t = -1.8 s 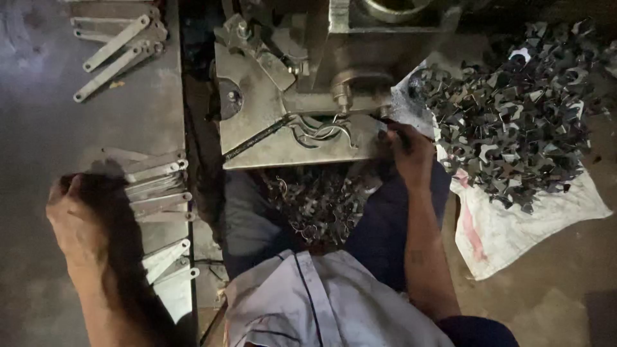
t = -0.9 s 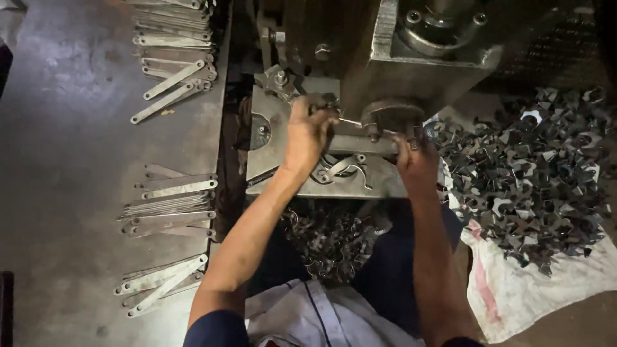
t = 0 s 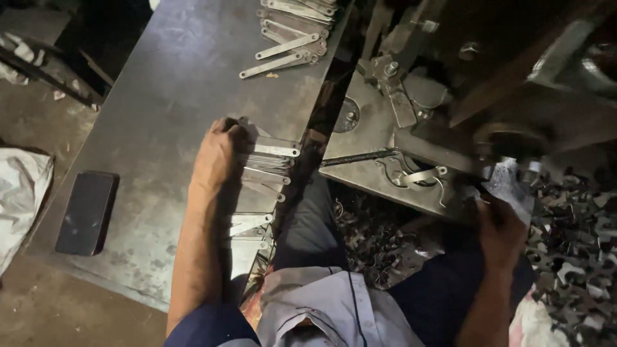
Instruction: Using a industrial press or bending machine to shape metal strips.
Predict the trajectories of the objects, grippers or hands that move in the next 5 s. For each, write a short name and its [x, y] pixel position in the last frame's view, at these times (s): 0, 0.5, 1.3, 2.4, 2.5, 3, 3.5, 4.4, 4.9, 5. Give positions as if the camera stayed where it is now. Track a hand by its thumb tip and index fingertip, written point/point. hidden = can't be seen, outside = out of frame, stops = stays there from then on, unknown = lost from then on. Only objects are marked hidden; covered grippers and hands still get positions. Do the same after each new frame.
flat metal strip with end holes: [260, 157] [290, 133] [450, 136] hidden hidden hidden hidden hidden hidden hidden
flat metal strip with end holes: hidden hidden hidden [261, 128] [309, 116] [454, 131] hidden hidden hidden hidden
left hand: [243, 139]/[247, 128] [281, 125]/[292, 111] [418, 129]/[425, 117] [243, 126]/[252, 112] [295, 131]/[307, 109] [430, 120]/[437, 118] [348, 135]/[362, 120] [252, 153]/[260, 149] [256, 144]/[253, 148] [251, 148]/[254, 148]
right hand: [481, 202]/[488, 195] [465, 201]/[470, 192] [493, 156]/[521, 147] [460, 197]/[463, 187] [453, 172]/[463, 162] [500, 162]/[509, 155] [521, 175]/[531, 164] [479, 208]/[484, 202] [483, 208]/[486, 206] [484, 208]/[488, 206]

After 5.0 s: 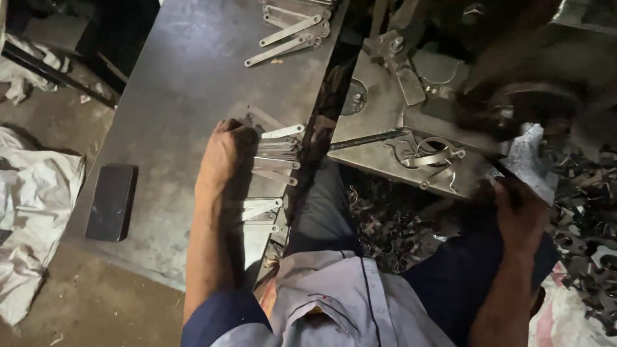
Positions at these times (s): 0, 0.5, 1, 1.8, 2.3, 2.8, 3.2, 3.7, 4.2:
flat metal strip with end holes: hidden hidden [272, 125] [309, 118] [464, 111] hidden hidden hidden hidden
flat metal strip with end holes: hidden hidden hidden hidden hidden hidden hidden [247, 120] [432, 122]
left hand: [250, 140]/[253, 140] [254, 164]/[251, 130] [261, 124]/[260, 109] [283, 119]/[299, 97] [425, 94]/[436, 90] [437, 112]/[442, 96] [265, 120]/[274, 103] [220, 123]/[221, 113] [409, 98]/[410, 94]
right hand: [498, 185]/[503, 183] [493, 182]/[499, 181] [494, 182]/[499, 180] [473, 141]/[492, 128] [507, 142]/[506, 133] [530, 126]/[549, 118] [538, 176]/[532, 177] [491, 189]/[496, 188] [459, 147]/[462, 132]

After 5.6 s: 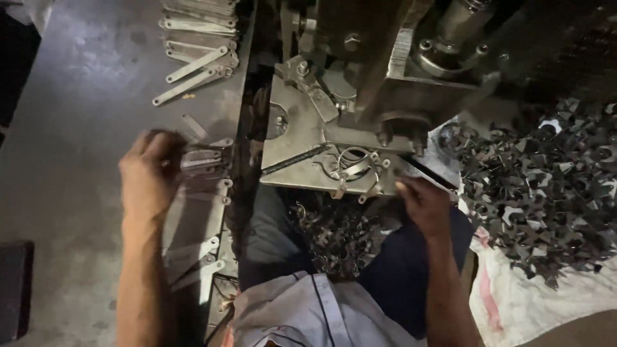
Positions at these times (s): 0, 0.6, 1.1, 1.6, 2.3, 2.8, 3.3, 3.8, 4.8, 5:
flat metal strip with end holes: [198, 147] [381, 118] hidden hidden hidden hidden hidden hidden hidden hidden
flat metal strip with end holes: hidden hidden hidden [189, 159] [364, 124] hidden hidden hidden hidden hidden
flat metal strip with end holes: hidden hidden hidden hidden hidden hidden [188, 186] [238, 142] hidden hidden
left hand: [179, 156]/[182, 142] [349, 104]/[352, 103] [295, 143]/[303, 123] [140, 163]/[144, 159] [340, 111]/[339, 105] [342, 122]/[347, 105] [157, 179]/[156, 168] [212, 150]/[215, 131] [313, 137]/[321, 115] [207, 163]/[209, 145]
right hand: [398, 185]/[400, 177] [421, 138]/[420, 137] [430, 155]/[431, 150] [420, 176]/[423, 170] [398, 151]/[389, 147] [431, 127]/[440, 125] [417, 173]/[423, 165] [380, 151]/[390, 145] [451, 139]/[449, 130] [432, 173]/[432, 169]

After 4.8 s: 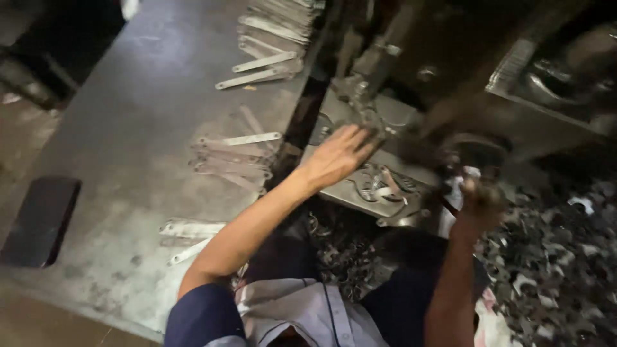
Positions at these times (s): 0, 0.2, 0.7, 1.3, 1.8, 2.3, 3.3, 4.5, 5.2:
flat metal strip with end holes: hidden hidden [236, 152] [386, 163] hidden hidden hidden hidden hidden
flat metal strip with end holes: hidden hidden hidden hidden hidden [237, 166] [406, 163] hidden hidden
left hand: [357, 154]/[370, 135] [255, 154]/[261, 139] [192, 149]/[197, 143] [369, 137]/[370, 132] [391, 143]/[395, 134] [209, 165]/[213, 140] [391, 136]/[394, 130] [228, 146]/[228, 139] [240, 153]/[236, 142]
right hand: [483, 189]/[482, 179] [459, 216]/[459, 212] [442, 215]/[450, 213] [414, 169]/[418, 163] [456, 172]/[461, 164] [449, 218]/[453, 210] [435, 184]/[425, 184] [455, 213]/[455, 210] [449, 216]/[452, 212]

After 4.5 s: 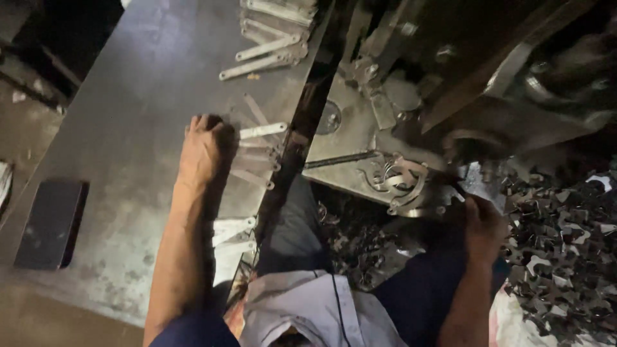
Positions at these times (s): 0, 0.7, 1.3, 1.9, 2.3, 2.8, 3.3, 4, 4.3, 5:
flat metal strip with end holes: hidden [264, 133] [420, 136] [432, 134] hidden hidden hidden hidden hidden hidden
flat metal strip with end holes: hidden hidden hidden hidden [243, 156] [229, 157] [385, 154] hidden hidden hidden
left hand: [231, 135]/[231, 128] [244, 142]/[240, 132] [394, 117]/[401, 113] [379, 134]/[395, 120] [215, 160]/[222, 139] [210, 157]/[205, 146] [377, 133]/[374, 123] [398, 135]/[407, 121] [263, 149]/[270, 130] [219, 123]/[223, 119]
right hand: [470, 200]/[470, 197] [463, 204]/[467, 199] [447, 168]/[434, 159] [469, 160]/[478, 152] [468, 209]/[468, 205] [462, 204]/[465, 201] [424, 161]/[434, 143] [479, 160]/[490, 158] [477, 196]/[479, 191] [453, 198]/[458, 195]

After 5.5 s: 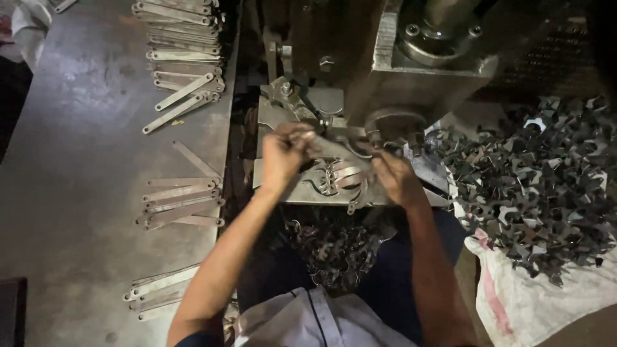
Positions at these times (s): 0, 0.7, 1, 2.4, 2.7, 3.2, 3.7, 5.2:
left hand: [311, 137]/[313, 129] [303, 150]/[314, 130] [182, 184]/[181, 167] [337, 127]/[341, 119] [333, 133]/[333, 122] [151, 211]/[155, 192] [160, 200]/[155, 193] [272, 161]/[280, 140]
right hand: [370, 160]/[368, 147] [409, 149]/[418, 140] [417, 188]/[419, 181] [408, 147]/[412, 139] [410, 141]/[426, 129] [418, 190]/[419, 187] [409, 179]/[414, 173] [427, 155]/[431, 151]

